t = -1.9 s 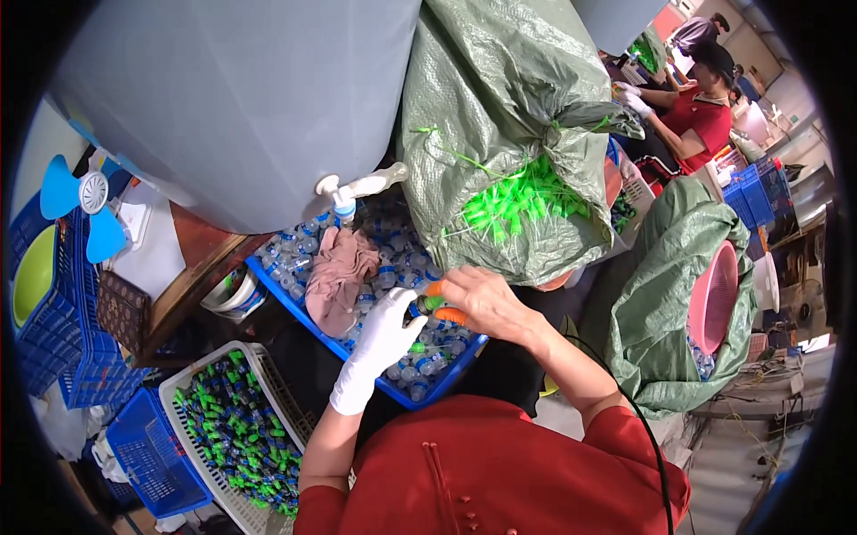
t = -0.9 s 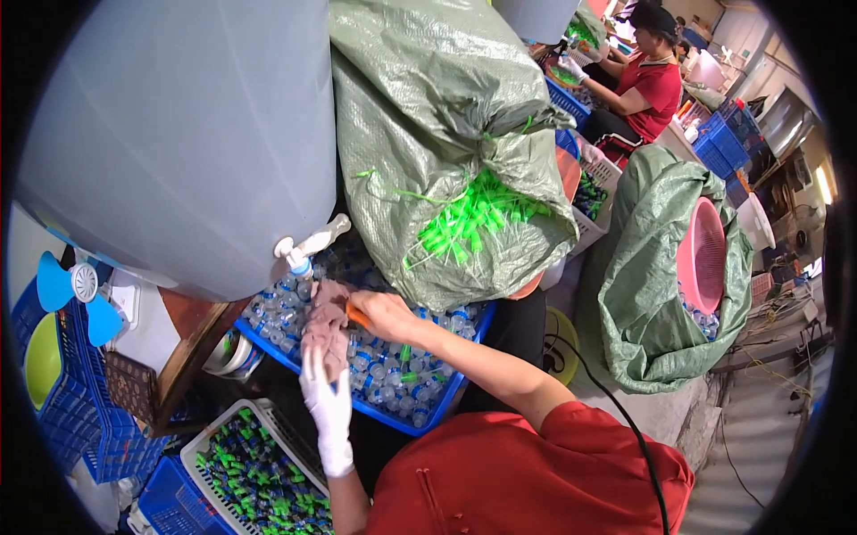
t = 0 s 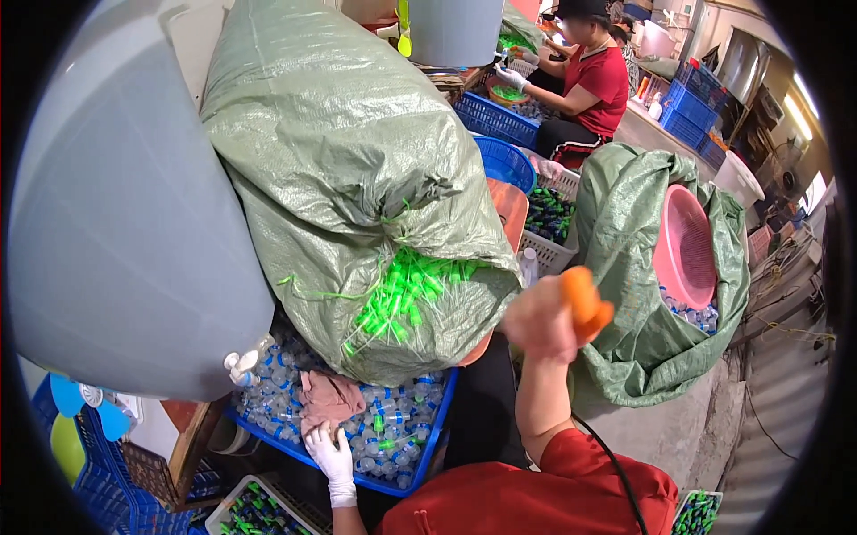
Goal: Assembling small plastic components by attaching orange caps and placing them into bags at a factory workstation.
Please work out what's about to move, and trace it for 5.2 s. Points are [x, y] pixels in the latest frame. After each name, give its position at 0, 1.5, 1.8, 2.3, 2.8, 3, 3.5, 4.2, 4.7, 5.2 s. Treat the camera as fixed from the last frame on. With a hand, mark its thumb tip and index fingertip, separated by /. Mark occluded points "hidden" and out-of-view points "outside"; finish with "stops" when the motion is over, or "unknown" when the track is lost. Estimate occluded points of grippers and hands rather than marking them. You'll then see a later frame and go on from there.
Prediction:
pink cloth: [329, 401] [329, 400] [328, 401] [328, 402] [328, 403] [328, 403] [313, 406] [284, 440] stops
small blue-label bottle: hidden hidden hidden hidden hidden hidden hidden hidden [316, 411] [295, 364]
green cap with stem: hidden hidden hidden hidden hidden hidden [409, 404] [422, 394] [404, 431] [347, 328]
right hand: [612, 316]/[583, 294] [670, 379]/[623, 436] [659, 391]/[609, 442] [656, 393]/[602, 441] [651, 395]/[593, 437] [648, 406]/[589, 441] [430, 421]/[427, 420] [426, 386]/[421, 379] [388, 410]/[380, 409] [335, 342]/[320, 312]

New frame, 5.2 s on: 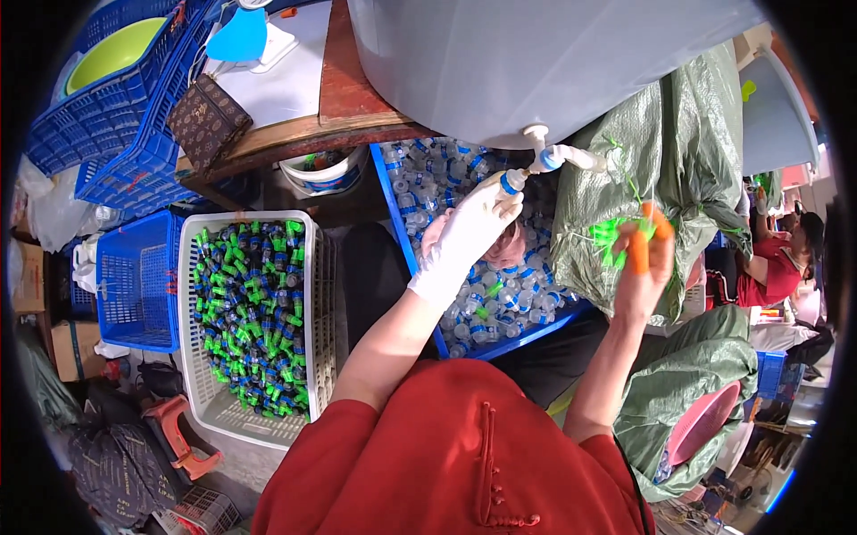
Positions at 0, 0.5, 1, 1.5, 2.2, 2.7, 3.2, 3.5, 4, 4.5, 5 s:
small blue-label bottle: [510, 183] [515, 182] [516, 183] [504, 200] [513, 254] hidden hidden hidden hidden hidden hidden
green cap with stem: [640, 230] [602, 172] [629, 175] [572, 220] [531, 260] hidden hidden hidden hidden hidden hidden
small blue-label bottle: hidden hidden hidden hidden hidden hidden [490, 235] [513, 186] stops
green cap with stem: [493, 289] [493, 289] [493, 289] [493, 289] [493, 289] [493, 289] [559, 275] [638, 217] [597, 175] [607, 174] [621, 199]
left hand: [485, 201]/[505, 185] [493, 165]/[519, 184] [487, 168]/[517, 187] [487, 195]/[505, 201] [516, 238]/[515, 252] [342, 256]/[331, 249] [497, 244]/[494, 223] [515, 201]/[509, 182] [515, 196]/[513, 172] stops
right hand: [639, 232]/[642, 201] [587, 177]/[602, 152] [612, 176]/[633, 162] [562, 229]/[574, 214] [529, 262]/[538, 253] [503, 303]/[499, 287] [550, 285]/[554, 268] [626, 215]/[639, 189] [585, 178]/[595, 150] [593, 176]/[610, 159] [601, 201]/[617, 182]

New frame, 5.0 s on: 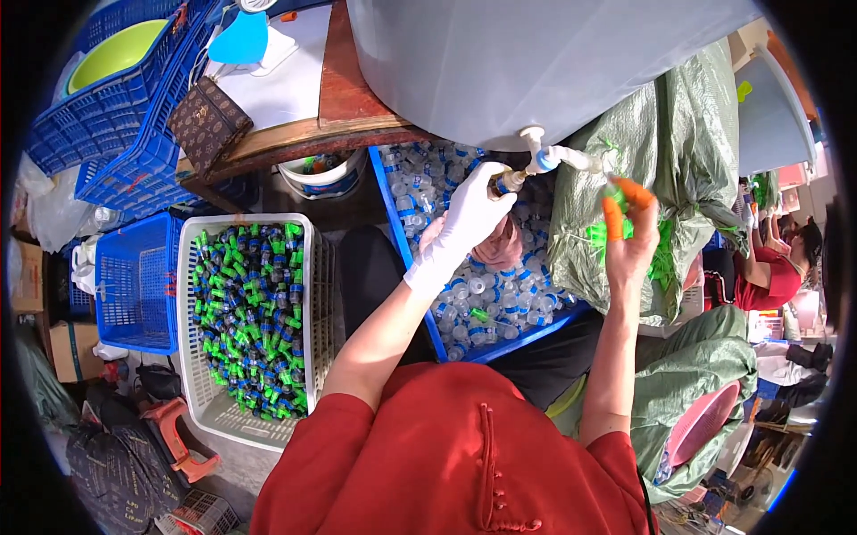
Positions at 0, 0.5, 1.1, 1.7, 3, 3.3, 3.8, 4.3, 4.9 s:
small blue-label bottle: [506, 183] [496, 203] [505, 280] [504, 293] hidden hidden hidden hidden hidden
green cap with stem: [616, 197] [556, 232] [519, 282] [522, 294] hidden hidden hidden hidden hidden
small blue-label bottle: hidden hidden hidden hidden [483, 263] [512, 183] [510, 183] [509, 183] [514, 232]
green cap with stem: [478, 314] [478, 314] [478, 314] hidden [492, 303] [603, 221] [587, 169] [614, 173] [582, 211]
left hand: [512, 198]/[504, 171] [501, 217]/[499, 189] [502, 292]/[508, 268] [504, 303]/[508, 281] [491, 271]/[490, 249] [516, 205]/[512, 177] [522, 199]/[513, 173] [518, 200]/[509, 173] [517, 254]/[518, 223]
right hand: [597, 201]/[612, 182] [551, 241]/[559, 221] [525, 292]/[525, 275] [521, 307]/[529, 291] [494, 308]/[499, 298] [593, 233]/[598, 213] [578, 182]/[579, 163] [597, 180]/[601, 156] [568, 219]/[568, 199]

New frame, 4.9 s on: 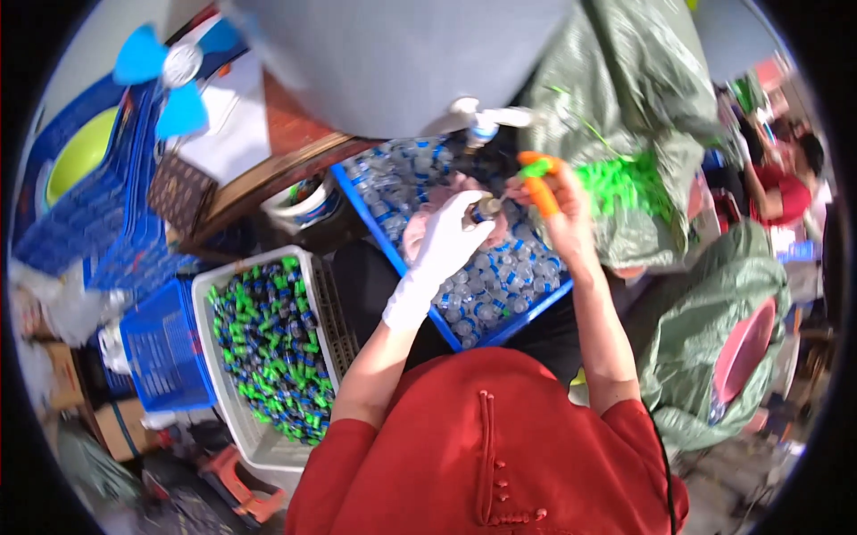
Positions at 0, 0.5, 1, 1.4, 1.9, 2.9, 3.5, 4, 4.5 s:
small blue-label bottle: [482, 210] [474, 270] [483, 289] [484, 296] [464, 267] [461, 267] [472, 268] stops
green cap with stem: [536, 169] [510, 270] [532, 291] [510, 297] [478, 255] [468, 255] [481, 258] stops
yellow basin holding black gear: [580, 385] [580, 385] [580, 385] [580, 385] [580, 385] [555, 392] [549, 402] [548, 400] [539, 398]
left hand: [491, 230]/[484, 200] [489, 288]/[493, 263] [495, 295]/[500, 274] [488, 310]/[492, 288] [473, 277]/[473, 256] [466, 276]/[468, 253] [475, 278]/[478, 255] stops
right hand: [527, 182]/[521, 161] [506, 290]/[504, 274] [534, 303]/[540, 290] [511, 301]/[523, 290] [561, 323]/[559, 307] [555, 427]/[554, 431] [515, 424]/[507, 425] [547, 431]/[554, 443] [509, 425]/[506, 426]

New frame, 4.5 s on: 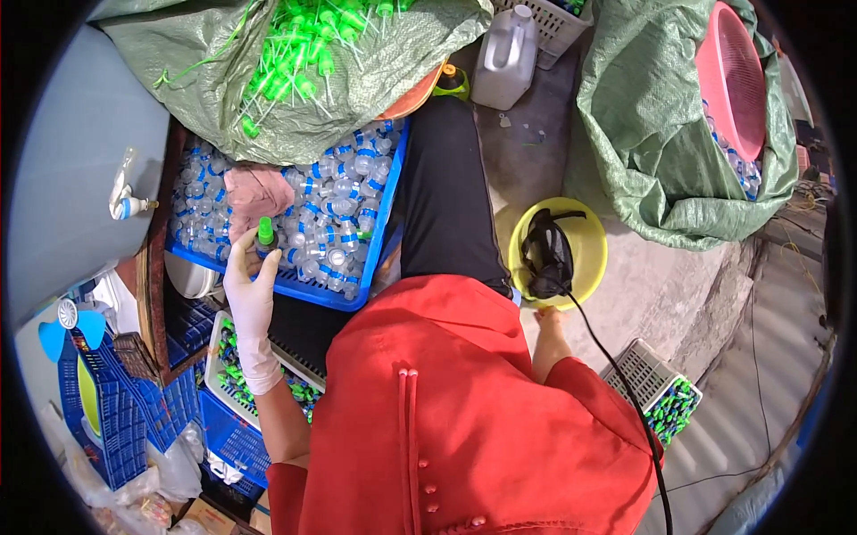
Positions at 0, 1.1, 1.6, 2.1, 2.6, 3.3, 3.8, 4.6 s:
pink cloth: [256, 197] [256, 197] [256, 197] [256, 197] [248, 174] [242, 200] stops
small blue-label bottle: [264, 247] [257, 328] [272, 264] hidden hidden hidden hidden hidden
green cap with stem: [265, 230] [255, 313] [274, 246] hidden hidden hidden hidden hidden
yellow basin holding black gear: [557, 254] [522, 266] stops
handful of green caps: hidden hidden hidden hidden [416, 8] [322, 70] [327, 196] [327, 196]
left hand: [277, 254]/[262, 230] [268, 323]/[249, 312] [284, 268]/[266, 246] [244, 337]/[229, 334] [278, 190]/[255, 171] [325, 166]/[306, 160] [249, 291]/[235, 286] [358, 289]/[351, 290]
right hand: [544, 299]/[543, 301] [311, 224]/[293, 211] [280, 258]/[260, 245] [335, 104]/[315, 83] outside [306, 92]/[280, 67] [311, 194]/[283, 182] [303, 215]/[285, 208]

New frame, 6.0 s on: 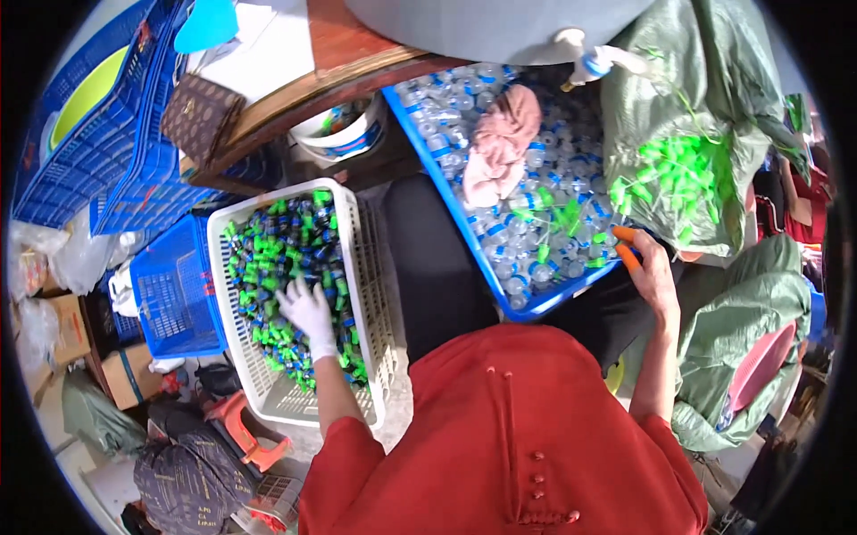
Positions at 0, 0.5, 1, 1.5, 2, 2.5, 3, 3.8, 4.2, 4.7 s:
small blue-label bottle: hidden hidden [535, 136] [524, 102] [517, 83] [533, 101] [551, 101] [560, 104] stops
green cap with stem: hidden hidden [694, 177] [673, 157] [628, 280] [619, 263] [670, 178] [659, 91] [659, 88] [669, 88]
left hand: [317, 286]/[301, 275] [525, 218]/[526, 198] [519, 162]/[508, 142] [511, 110]/[508, 101] [508, 77]/[535, 81] [512, 103]/[536, 95] [519, 104]/[545, 98] [536, 96]/[558, 102] [541, 94]/[564, 100] [531, 99]/[551, 92]
right hand: [619, 253]/[619, 235] [640, 225]/[641, 209] [681, 186]/[684, 159] [657, 164]/[673, 130] [617, 284]/[631, 262] [607, 272]/[610, 245] [660, 186]/[667, 156] [645, 97]/[652, 72] [648, 95]/[663, 79] [653, 97]/[665, 78]

